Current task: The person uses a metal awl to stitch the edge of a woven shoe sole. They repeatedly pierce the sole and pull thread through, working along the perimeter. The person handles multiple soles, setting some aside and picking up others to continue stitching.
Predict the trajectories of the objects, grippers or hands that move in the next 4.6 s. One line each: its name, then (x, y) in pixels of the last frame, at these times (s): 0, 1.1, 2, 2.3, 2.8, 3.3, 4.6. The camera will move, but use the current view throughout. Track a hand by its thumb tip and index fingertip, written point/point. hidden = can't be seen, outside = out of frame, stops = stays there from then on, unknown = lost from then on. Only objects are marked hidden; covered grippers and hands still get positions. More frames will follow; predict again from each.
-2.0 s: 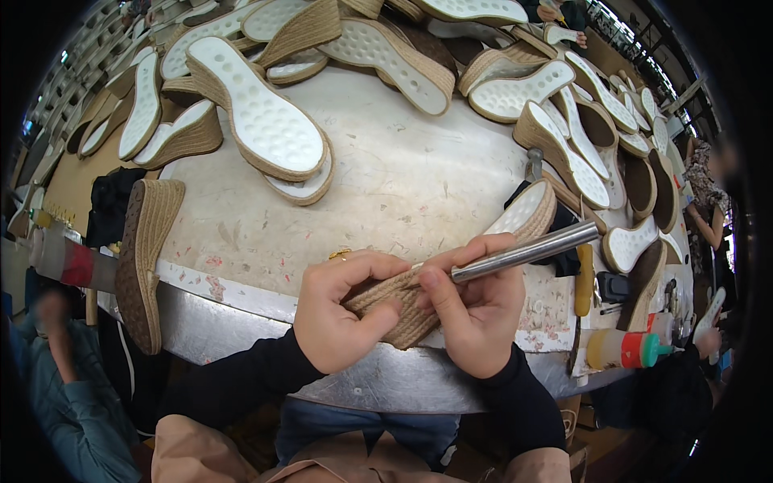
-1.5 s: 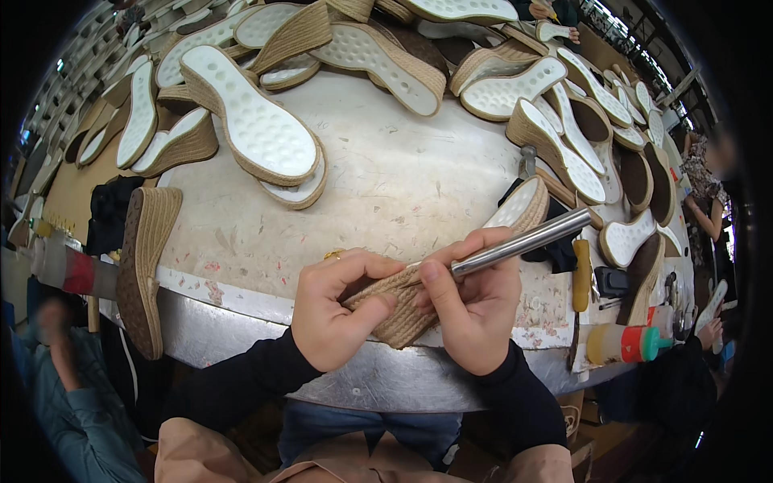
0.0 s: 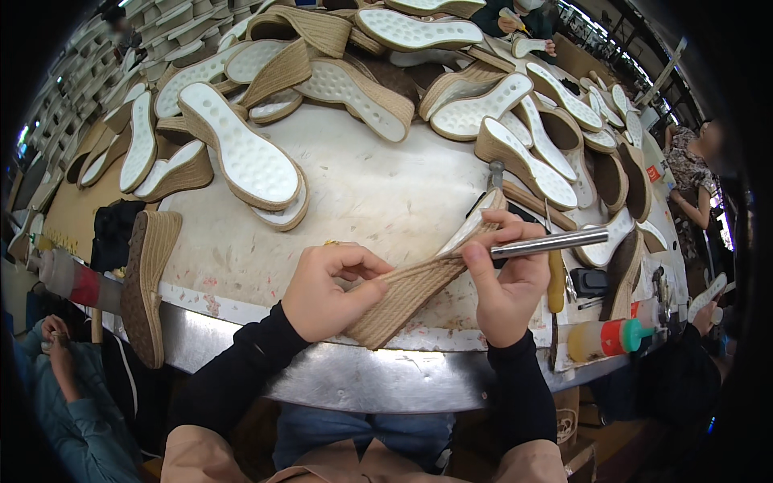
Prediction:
silver metal awl tool: (537, 245) (494, 245) (500, 247) (494, 234) (497, 241) (529, 229) (528, 236)
left hand: (379, 288)/(386, 271) (395, 278)/(412, 267) (403, 273)/(420, 266) (403, 275)/(416, 269) (415, 283)/(416, 272) (418, 279)/(422, 261) (437, 266)/(443, 247)
right hand: (465, 248)/(495, 233) (430, 260)/(457, 242) (433, 265)/(450, 252) (428, 261)/(457, 239) (433, 261)/(455, 242) (463, 250)/(489, 230) (458, 251)/(482, 237)

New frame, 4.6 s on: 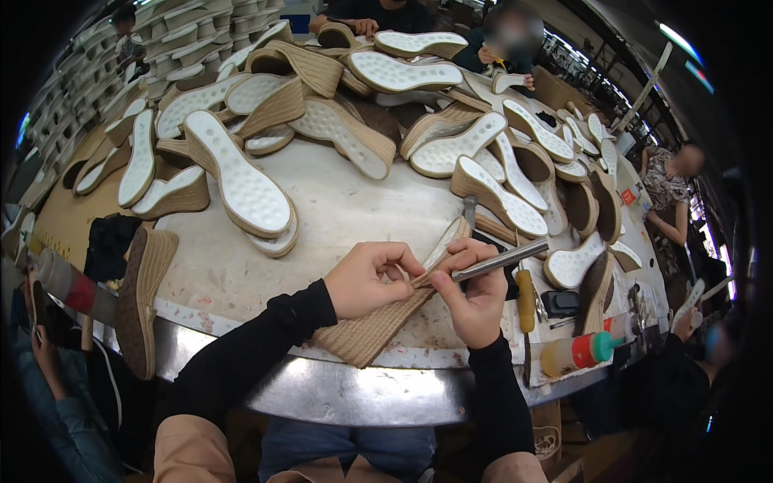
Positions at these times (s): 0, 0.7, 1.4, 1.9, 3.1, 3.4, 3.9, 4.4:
jute wedge sole with white top: (406, 299) (402, 298) (402, 298) (409, 285) (399, 294) (392, 289) (399, 289) (396, 294)
silver metal awl tool: (495, 262) (532, 247) (521, 242) (527, 246) (509, 250) (501, 284) (472, 349) (537, 274)
left hand: (413, 291)/(419, 274) (388, 246)/(400, 250) (369, 243)/(369, 235) (431, 295)/(427, 244) (431, 280)/(436, 274) stops
right hand: (432, 278)/(454, 265) (509, 238)/(517, 235) (494, 233)/(503, 234) (498, 235)/(509, 235) (452, 266)/(468, 256) (448, 273)/(461, 273) (442, 304)/(461, 317) (477, 276)/(512, 260)

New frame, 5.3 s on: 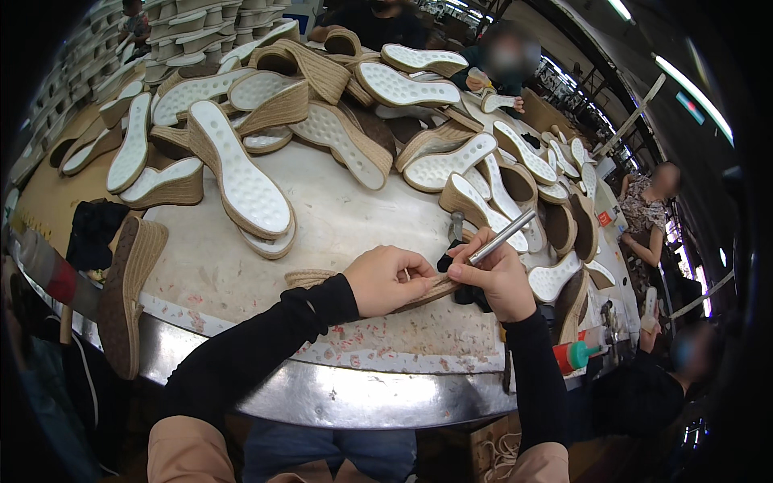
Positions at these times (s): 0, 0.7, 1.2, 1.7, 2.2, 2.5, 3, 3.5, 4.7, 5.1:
jute wedge sole with white top: (393, 302) (391, 304) (390, 303) (395, 296) (394, 298) (393, 295) (382, 296) (411, 287) (631, 428) outside
silver metal awl tool: (495, 242) (494, 240) (509, 249) (508, 272) (503, 274) (520, 274) (470, 256) (475, 262) stops
left hand: (429, 286)/(427, 282) (430, 288)/(425, 285) (428, 290)/(428, 285) (428, 309)/(426, 290) (429, 306)/(426, 292) (429, 300)/(427, 284) (336, 339)/(348, 249) (369, 278)/(347, 221) (322, 237)/(330, 213) (320, 226)/(326, 205)
right hand: (451, 272)/(468, 254) (449, 272)/(467, 257) (468, 262)/(482, 252) (453, 285)/(475, 273) (453, 284)/(476, 274) (486, 272)/(500, 267) (468, 282)/(480, 269) (462, 309)/(466, 309) outside/(589, 464) outside

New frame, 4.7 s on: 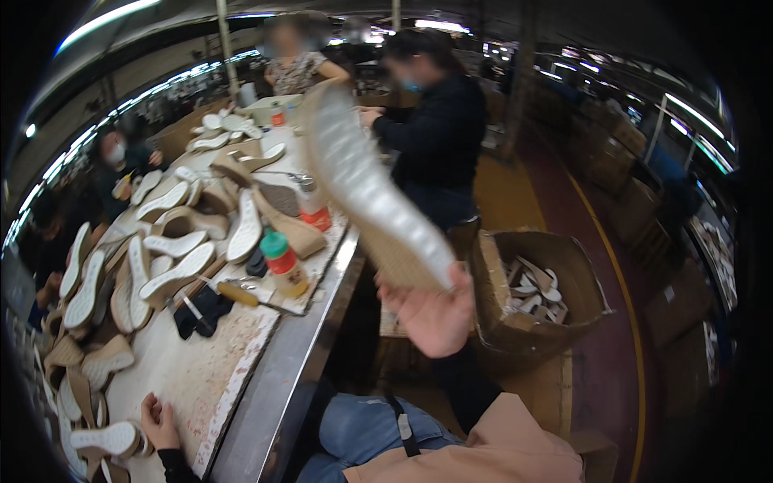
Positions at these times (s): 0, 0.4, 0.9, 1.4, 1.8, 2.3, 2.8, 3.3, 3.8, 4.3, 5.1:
jute wedge sole with white top: (374, 193) (558, 263) hidden hidden hidden hidden hidden hidden hidden hidden hidden
silver metal awl tool: (193, 310) (193, 310) (193, 310) (193, 310) (193, 310) (193, 310) (193, 310) (193, 310) (193, 310) (193, 310) (176, 279)
jute wedge sole with white top: (179, 274) (179, 274) (179, 274) (179, 274) (171, 266) (161, 403) (170, 394) (166, 404) (164, 401) (168, 391) (177, 390)
left hand: (166, 407)/(152, 393) (162, 404)/(149, 392) (176, 408)/(162, 398) (182, 405)/(168, 398) (180, 398)/(153, 390) (156, 400)/(137, 398) (173, 415)/(155, 396) (172, 423)/(165, 400) (194, 457)/(163, 416) (192, 443)/(169, 412) (193, 434)/(175, 411)
right hand: (457, 267)/(408, 249) (538, 262)/(535, 260) (312, 249)/(308, 252) (168, 314)/(158, 300) (162, 289)/(145, 282) (178, 381)/(147, 383) (184, 367)/(174, 360) (187, 388)/(174, 380) (180, 346)/(177, 343) (200, 291)/(203, 284) (174, 293)/(175, 286)

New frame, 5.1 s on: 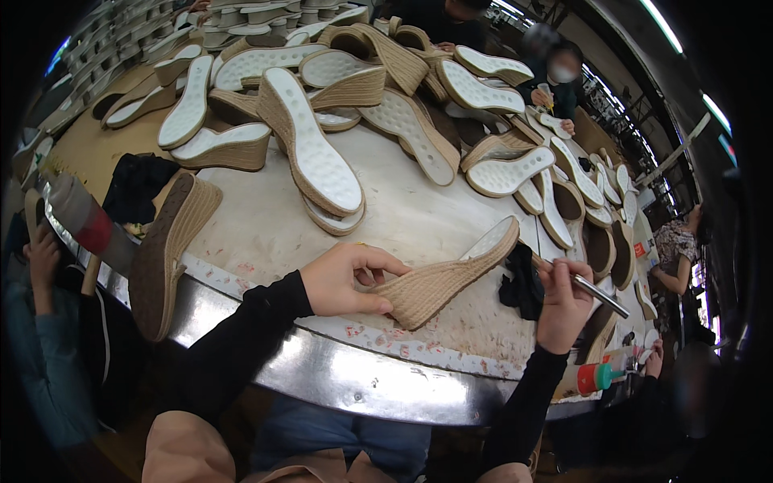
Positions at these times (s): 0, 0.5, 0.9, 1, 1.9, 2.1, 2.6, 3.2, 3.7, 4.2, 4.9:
silver metal awl tool: (592, 291) (483, 283) (482, 293) (482, 294) (481, 284) (479, 280) (482, 274) (463, 241) (472, 257) stops
left hand: (388, 311)/(408, 275) (384, 301)/(399, 282) (382, 301)/(398, 286) (382, 301)/(399, 286) (384, 292)/(379, 286) (384, 292)/(379, 286) (384, 296)/(381, 286) (384, 293)/(381, 286) (385, 295)/(382, 287) (386, 297)/(389, 284) (386, 298)/(396, 276)
right hand: (559, 267)/(563, 265) (419, 293)/(448, 275) (414, 296)/(448, 284) (414, 296)/(448, 285) (409, 292)/(438, 279) (407, 290)/(432, 277) (414, 288)/(439, 270) (402, 279)/(422, 259) (408, 281)/(429, 262) (403, 282)/(419, 269) (411, 278)/(427, 260)

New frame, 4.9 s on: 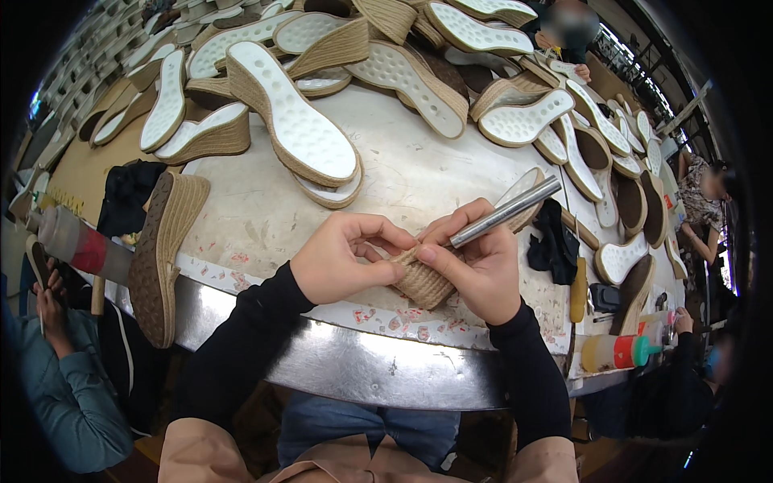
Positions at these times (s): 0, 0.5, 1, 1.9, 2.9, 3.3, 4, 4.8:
silver metal awl tool: (496, 217) (503, 211) (484, 197) (492, 205) (494, 227) (497, 239) (503, 226) (498, 244)
right hand: (423, 251)/(441, 228) (425, 248)/(448, 226) (418, 244)/(438, 220) (425, 242)/(447, 218) (418, 259)/(438, 240) (420, 258)/(437, 246) (426, 252)/(448, 234) (417, 261)/(437, 252)

